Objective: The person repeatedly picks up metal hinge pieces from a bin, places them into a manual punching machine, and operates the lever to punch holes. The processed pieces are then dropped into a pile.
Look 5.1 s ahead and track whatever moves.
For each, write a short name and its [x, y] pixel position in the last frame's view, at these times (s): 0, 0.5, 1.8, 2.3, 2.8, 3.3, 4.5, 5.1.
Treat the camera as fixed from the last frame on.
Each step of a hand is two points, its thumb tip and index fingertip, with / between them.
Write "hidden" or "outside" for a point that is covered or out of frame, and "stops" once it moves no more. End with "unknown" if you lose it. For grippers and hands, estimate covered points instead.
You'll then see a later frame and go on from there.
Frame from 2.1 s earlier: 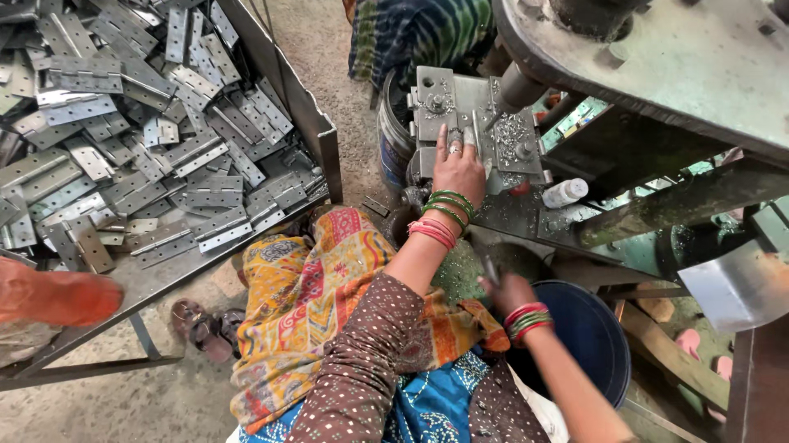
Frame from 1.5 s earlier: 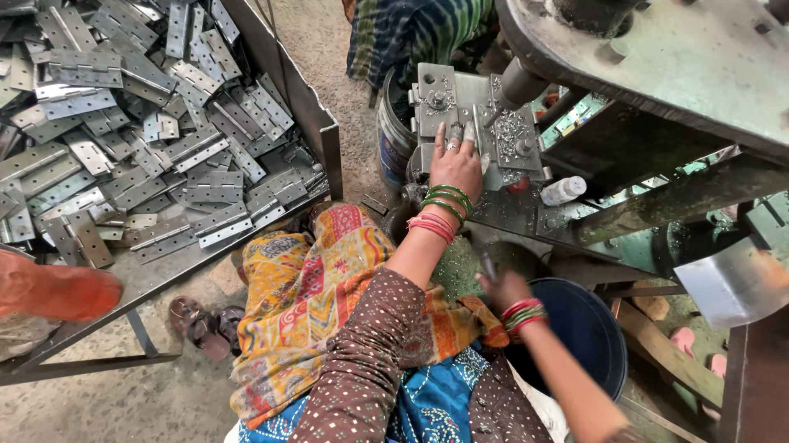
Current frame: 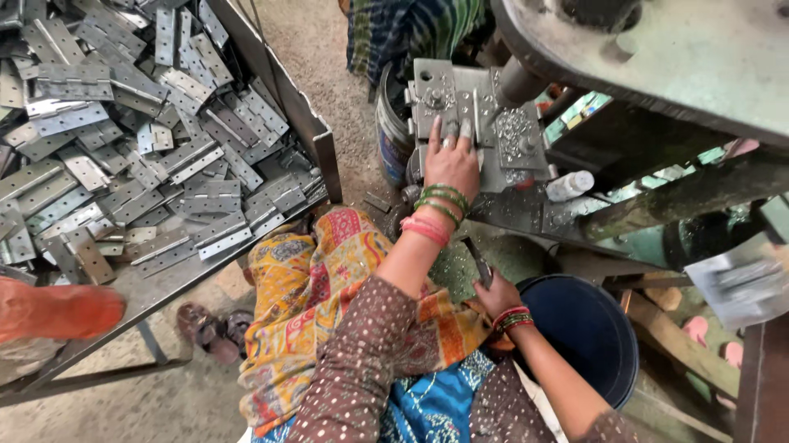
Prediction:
metal press lever handle: [482, 269] [488, 270] [506, 251] [502, 257] [502, 257] [493, 267] [493, 269] [498, 264]
steel butt hinge: [475, 114] [482, 103] [477, 99] [477, 99] [477, 99] [477, 91] hidden hidden
steel butt hinge: [212, 196] [212, 196] [177, 179] [454, 150] [486, 164] [482, 141] [478, 114] [475, 105]
left hand: [479, 160]/[471, 157] [484, 141]/[474, 138] [165, 183]/[137, 177] [427, 164]/[419, 139] [485, 198]/[473, 176] [478, 172]/[468, 149] [480, 143]/[467, 138] [471, 148]/[468, 145]
right hand: [475, 281]/[485, 277] [480, 279]/[491, 274] [500, 271]/[520, 266] [498, 276]/[517, 269] [496, 277]/[517, 264] [484, 280]/[501, 278] [484, 281]/[500, 280] [491, 282]/[507, 283]

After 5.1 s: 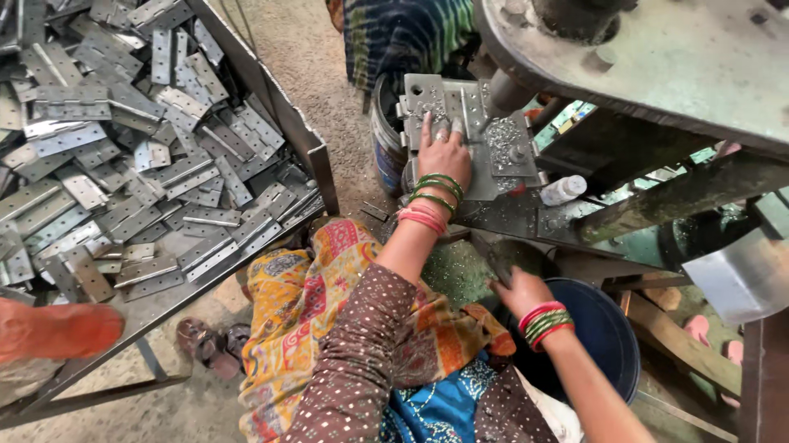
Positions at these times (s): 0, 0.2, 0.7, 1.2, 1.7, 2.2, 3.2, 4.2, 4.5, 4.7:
metal press lever handle: [497, 267] [479, 272] [493, 263] [495, 262] [495, 260] [487, 268] [489, 267] [482, 274] [484, 271] [478, 268]
steel butt hinge: [464, 113] [466, 108] [475, 177] [454, 147] [469, 169] [469, 145] [464, 137] [465, 127] [464, 108] [466, 110]
left hand: [463, 155]/[460, 152] [464, 147]/[461, 148] [472, 209]/[472, 194] [486, 163]/[484, 155] [469, 192]/[462, 172] [470, 176]/[462, 160] [471, 164]/[461, 145] [474, 171]/[463, 165] [467, 159]/[460, 155] [466, 163]/[464, 162]
right hand: [490, 285]/[507, 285] [476, 283]/[487, 281] [486, 280]/[507, 281] [486, 279]/[506, 280] [487, 279]/[508, 279] [477, 284]/[491, 282] [484, 284]/[498, 281] [480, 287]/[492, 282] [480, 285]/[492, 280] [474, 285]/[485, 279]

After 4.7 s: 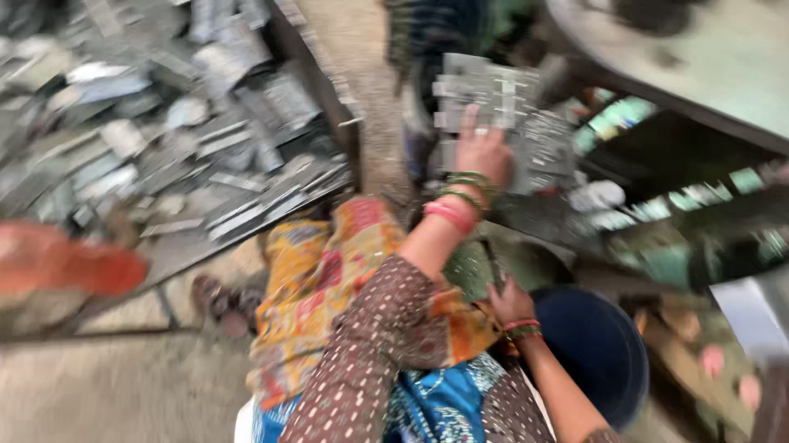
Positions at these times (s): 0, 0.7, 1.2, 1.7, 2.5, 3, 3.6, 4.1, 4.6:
metal press lever handle: [494, 267] [514, 247] [513, 252] [510, 264] [506, 263] [508, 264] [507, 273] [494, 274] [500, 270]
steel butt hinge: [508, 103] [503, 99] [503, 99] [503, 99] [503, 99] [501, 94] [501, 96] [500, 85] hidden
steel butt hinge: [232, 215] [213, 218] [221, 206] [384, 143] [511, 143] [506, 147] [505, 143] [503, 135] [502, 116]
left hand: [501, 158]/[499, 157] [221, 208]/[222, 189] [236, 215]/[214, 199] [382, 161]/[370, 140] [505, 177]/[492, 149] [504, 184]/[490, 155] [499, 178]/[490, 164] [497, 170]/[492, 166] [498, 152]/[489, 149]
right hand: [489, 284]/[500, 279] [504, 270]/[522, 278] [506, 274]/[524, 283] [502, 281]/[520, 282] [496, 285]/[514, 288] [498, 284]/[515, 285] [497, 289]/[514, 288] [489, 288]/[504, 287] [491, 283]/[507, 283]

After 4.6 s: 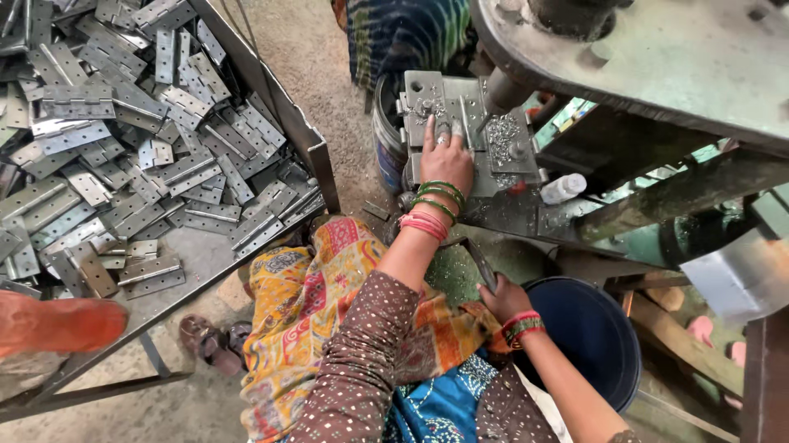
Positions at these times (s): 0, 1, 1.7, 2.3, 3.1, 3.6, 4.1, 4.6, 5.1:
steel butt hinge: [465, 123] [468, 112] [477, 192] [448, 150] [469, 153] [469, 139] [469, 126] [472, 129] [478, 109]
left hand: [467, 157]/[459, 154] [465, 148]/[460, 145] [477, 211]/[477, 195] [465, 167]/[448, 139] [470, 182]/[463, 165] [470, 162]/[462, 142] [474, 161]/[465, 154] [478, 169]/[468, 166] [473, 157]/[469, 156]

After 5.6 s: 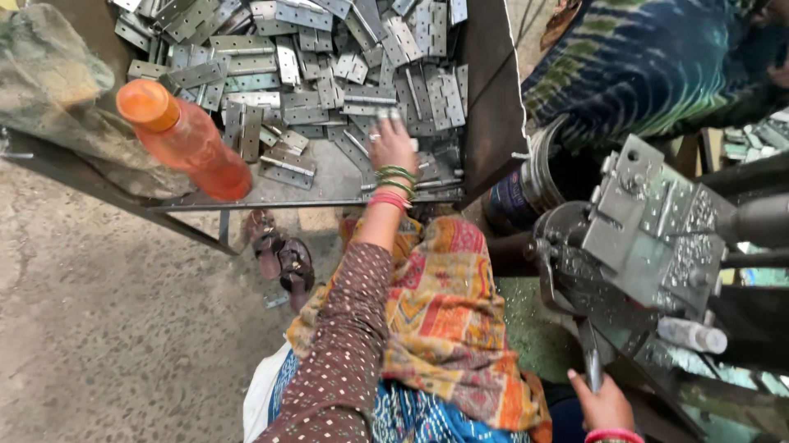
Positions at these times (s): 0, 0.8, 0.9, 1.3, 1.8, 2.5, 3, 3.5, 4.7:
metal press lever handle: [589, 351] [593, 359] [589, 358] [592, 368] [596, 369] [561, 362] [578, 374] [579, 363] [579, 371]
steel butt hinge: [666, 209] [666, 209] [666, 209] [666, 209] [666, 209] [671, 204] [672, 202] [675, 192] hidden
steel butt hinge: [380, 123] [425, 150] [474, 157] [701, 272] [678, 299] [691, 268] [687, 264] [688, 260] [698, 240]
left hand: [408, 131]/[394, 105] [410, 157]/[408, 145] [441, 164]/[445, 149] [625, 274]/[667, 252] [618, 319]/[624, 290] [643, 290]/[643, 264] [646, 276]/[649, 254] [640, 279]/[643, 256] [648, 258]/[641, 251]
right hand: [571, 373]/[583, 386] [573, 372]/[588, 382] [571, 374]/[587, 382] [576, 379]/[589, 388] [579, 379]/[597, 389] [550, 375]/[563, 375] [563, 385]/[578, 396] [560, 382]/[578, 390] [558, 384]/[574, 395]

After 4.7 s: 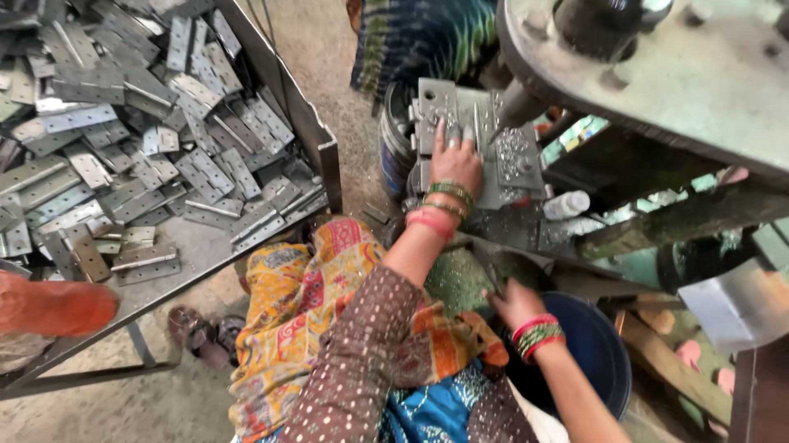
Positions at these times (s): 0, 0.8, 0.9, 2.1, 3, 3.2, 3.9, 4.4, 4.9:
metal press lever handle: [493, 276] [491, 267] [492, 266] [490, 271] [475, 273] [490, 273] [489, 274] [487, 266] [484, 281]
steel butt hinge: [476, 127] [483, 191] [485, 201] [475, 157] [473, 153] [474, 150] [470, 135] stops
left hand: [472, 158]/[468, 155] [477, 212]/[478, 190] [477, 216]/[481, 194] [478, 183]/[469, 167] [475, 189]/[467, 172] [478, 184]/[467, 171] [472, 167]/[467, 159] stops
right hand: [483, 297]/[501, 296] [484, 288]/[504, 292] [484, 286]/[503, 289] [481, 289]/[496, 293] [469, 291]/[479, 287] [481, 293]/[499, 295] [481, 294]/[503, 296] [480, 289]/[501, 289] [475, 291]/[494, 293]

